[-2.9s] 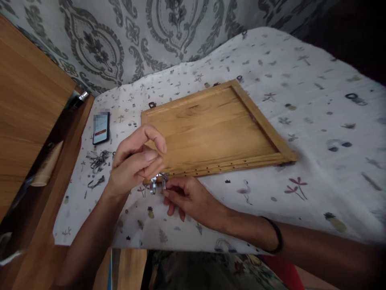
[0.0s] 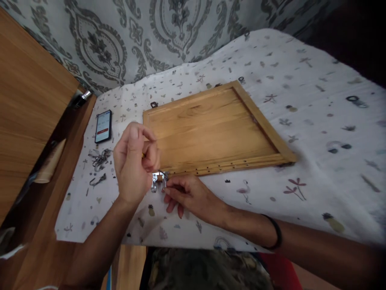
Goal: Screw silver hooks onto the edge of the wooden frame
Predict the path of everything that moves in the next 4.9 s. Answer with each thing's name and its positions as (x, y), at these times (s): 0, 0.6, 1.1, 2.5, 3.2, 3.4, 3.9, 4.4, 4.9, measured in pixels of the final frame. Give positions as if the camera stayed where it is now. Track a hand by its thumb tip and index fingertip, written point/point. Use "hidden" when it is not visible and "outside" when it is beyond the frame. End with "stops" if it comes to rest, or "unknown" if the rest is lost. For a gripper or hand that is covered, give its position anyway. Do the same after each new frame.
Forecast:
yellow and black screwdriver: (145, 156) (135, 160) (141, 170) hidden hidden hidden (148, 158) hidden hidden
left hand: (142, 118)/(153, 145) (142, 125)/(145, 151) (145, 137)/(151, 161) (160, 142)/(162, 161) (160, 140)/(165, 155) (138, 133)/(154, 152) (152, 125)/(157, 149) (150, 137)/(153, 168) (140, 132)/(140, 162)

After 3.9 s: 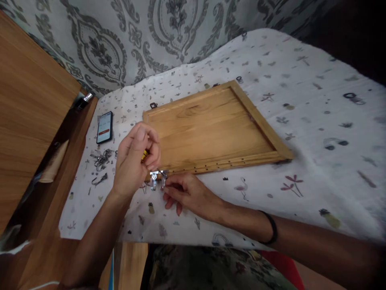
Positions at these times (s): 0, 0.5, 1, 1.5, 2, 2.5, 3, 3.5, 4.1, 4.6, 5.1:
yellow and black screwdriver: (145, 155) hidden hidden hidden hidden hidden hidden (144, 156) (139, 164) (124, 162) (113, 160)
left hand: (149, 124)/(154, 147) (146, 134)/(150, 164) (136, 130)/(138, 158) (144, 133)/(145, 160) (153, 135)/(154, 162) (154, 145)/(155, 171) (158, 143)/(161, 164) (138, 121)/(149, 143) (137, 125)/(145, 145) (142, 130)/(152, 153) (101, 127)/(122, 151)
right hand: (161, 191)/(165, 197) (162, 191)/(166, 198) (162, 191)/(166, 198) (162, 191)/(165, 197) (163, 191)/(165, 197) (164, 190)/(166, 197) (163, 191)/(166, 199) (163, 192)/(166, 198) (153, 193)/(166, 197) (155, 192)/(164, 195) (158, 188)/(162, 183)

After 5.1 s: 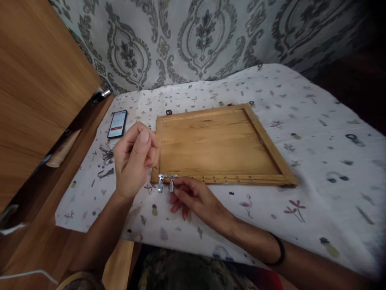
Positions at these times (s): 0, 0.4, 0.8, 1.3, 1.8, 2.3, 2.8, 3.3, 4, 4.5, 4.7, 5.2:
yellow and black screwdriver: (136, 156) (128, 154) (125, 155) (142, 171) (110, 167) hidden hidden hidden hidden hidden hidden hidden
left hand: (148, 125)/(155, 149) (141, 140)/(142, 156) (137, 144)/(140, 157) (153, 162)/(144, 175) (141, 164)/(147, 171) (136, 164)/(140, 171) (139, 164)/(144, 171) (138, 164)/(147, 168) (147, 165)/(151, 170) (151, 166)/(153, 170) (155, 167)/(157, 170) (150, 167)/(153, 171)
right hand: (169, 191)/(171, 186) (180, 180)/(174, 180) (188, 187)/(173, 184) (174, 175)/(168, 180) (140, 160)/(132, 157) (121, 153)/(116, 152) (121, 152)/(117, 154) (121, 155)/(116, 156) (129, 153)/(121, 153) (129, 157)/(123, 156) (126, 157)/(123, 160) (120, 156)/(126, 158)

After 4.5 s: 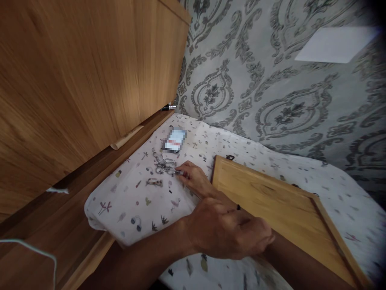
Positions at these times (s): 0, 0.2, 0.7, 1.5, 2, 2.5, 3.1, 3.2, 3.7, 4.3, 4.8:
yellow and black screwdriver: hidden hidden hidden hidden (178, 191) (225, 211) (207, 202) (206, 203) (211, 202) (214, 202) (216, 202)
silver hook: (178, 172) (174, 173) (175, 172) (175, 169) (221, 169) (263, 210) (279, 259) (275, 257) (259, 258) (258, 256) (256, 254)
left hand: (266, 231)/(251, 229) (264, 231)/(253, 231) (266, 232)/(250, 230) (267, 229)/(252, 230) (226, 181)/(224, 188) (239, 204)/(238, 212) (246, 231)/(239, 235) (247, 231)/(241, 233) (237, 230)/(250, 242) (231, 228)/(249, 242) (231, 228)/(249, 243)
right hand: (178, 176)/(172, 172) (176, 175)/(170, 175) (173, 171)/(174, 175) (171, 165)/(176, 170) (218, 172)/(220, 173) (274, 219)/(259, 213) (298, 276)/(283, 271) (283, 275)/(272, 273) (269, 283)/(254, 284) (267, 278)/(256, 281) (259, 272)/(256, 283)

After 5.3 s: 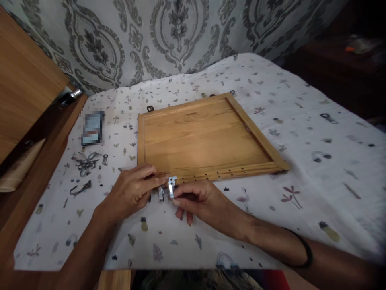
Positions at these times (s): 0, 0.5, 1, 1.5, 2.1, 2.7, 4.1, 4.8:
yellow and black screwdriver: (121, 170) (122, 170) (122, 169) (123, 169) (121, 171) (134, 182) (184, 166) (182, 165)
left hand: (151, 179)/(170, 180) (151, 178)/(169, 181) (152, 180)/(169, 182) (153, 180)/(170, 182) (152, 180)/(165, 185) (142, 170)/(157, 159) (152, 181)/(168, 183) (151, 180)/(168, 182)
right hand: (168, 204)/(175, 210) (183, 187)/(176, 192) (189, 191)/(178, 193) (188, 195)/(178, 195) (185, 187)/(180, 193) (187, 189)/(176, 187) (187, 190)/(178, 191) (191, 170)/(188, 169)

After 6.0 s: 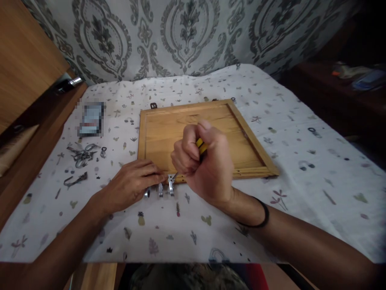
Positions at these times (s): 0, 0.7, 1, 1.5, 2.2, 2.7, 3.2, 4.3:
yellow and black screwdriver: (200, 147) (191, 157) (186, 164) (181, 170) (177, 167) (178, 164) (182, 168) (191, 168)
right hand: (200, 99)/(205, 158) (178, 122)/(193, 170) (179, 132)/(188, 178) (159, 140)/(182, 179) (152, 140)/(183, 178) (161, 139)/(185, 177) (169, 133)/(187, 175) (181, 131)/(190, 174)

